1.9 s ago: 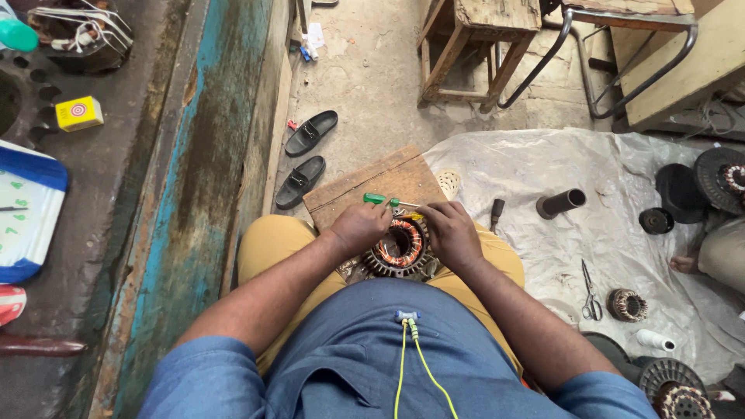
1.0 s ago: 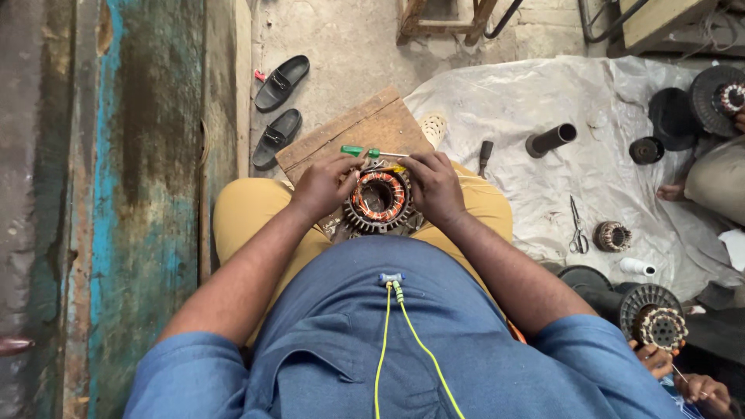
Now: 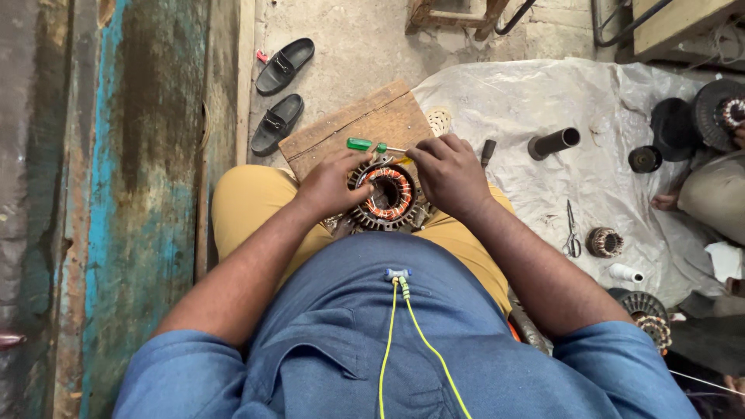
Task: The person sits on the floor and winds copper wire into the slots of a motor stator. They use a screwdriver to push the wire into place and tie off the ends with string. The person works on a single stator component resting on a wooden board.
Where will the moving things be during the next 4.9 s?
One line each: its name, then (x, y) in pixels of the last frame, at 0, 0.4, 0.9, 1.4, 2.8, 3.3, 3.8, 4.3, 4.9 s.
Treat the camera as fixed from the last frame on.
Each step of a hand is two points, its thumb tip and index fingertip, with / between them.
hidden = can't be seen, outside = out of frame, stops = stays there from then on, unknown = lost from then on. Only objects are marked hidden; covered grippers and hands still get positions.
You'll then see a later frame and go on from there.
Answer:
left hand: (371, 191)/(370, 154) (384, 203)/(371, 147) (377, 191)/(366, 153) (375, 187)/(365, 153) stops
right hand: (420, 168)/(411, 152) (414, 173)/(407, 154) (414, 172)/(408, 156) (421, 170)/(414, 156) (416, 164)/(407, 153) (418, 165)/(409, 153) (418, 167)/(411, 155) (422, 163)/(414, 151) (413, 154)/(402, 145)

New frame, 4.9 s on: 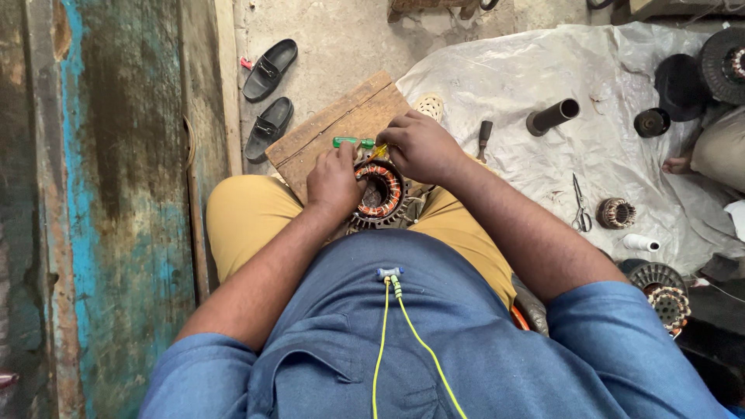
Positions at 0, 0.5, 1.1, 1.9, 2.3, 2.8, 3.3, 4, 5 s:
yellow lead wire bundle: (381, 151) (384, 154) (389, 157) (392, 158) stops
left hand: (365, 184)/(352, 154) (364, 183)/(351, 155) (364, 181)/(351, 154) (366, 183)/(350, 155) (365, 181)/(350, 154) (366, 181)/(356, 145) (362, 173)/(359, 159) (360, 159)/(354, 158) (355, 168)/(354, 160)
right hand: (393, 150)/(381, 141) (397, 157)/(387, 144) (403, 160)/(391, 147) (405, 161)/(393, 147) (406, 161)/(396, 148) stops

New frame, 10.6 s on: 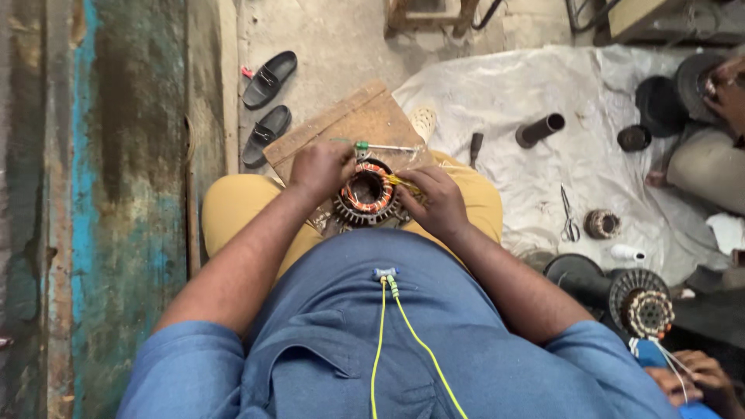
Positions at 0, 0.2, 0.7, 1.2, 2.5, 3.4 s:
yellow lead wire bundle: (397, 182) (391, 181) (378, 174) (384, 174) (393, 177) (403, 182)
right hand: (401, 190)/(401, 175) (392, 189)/(392, 175) (387, 190)/(383, 174) (390, 184)/(388, 170) (392, 182)/(389, 169) (399, 188)/(399, 175)

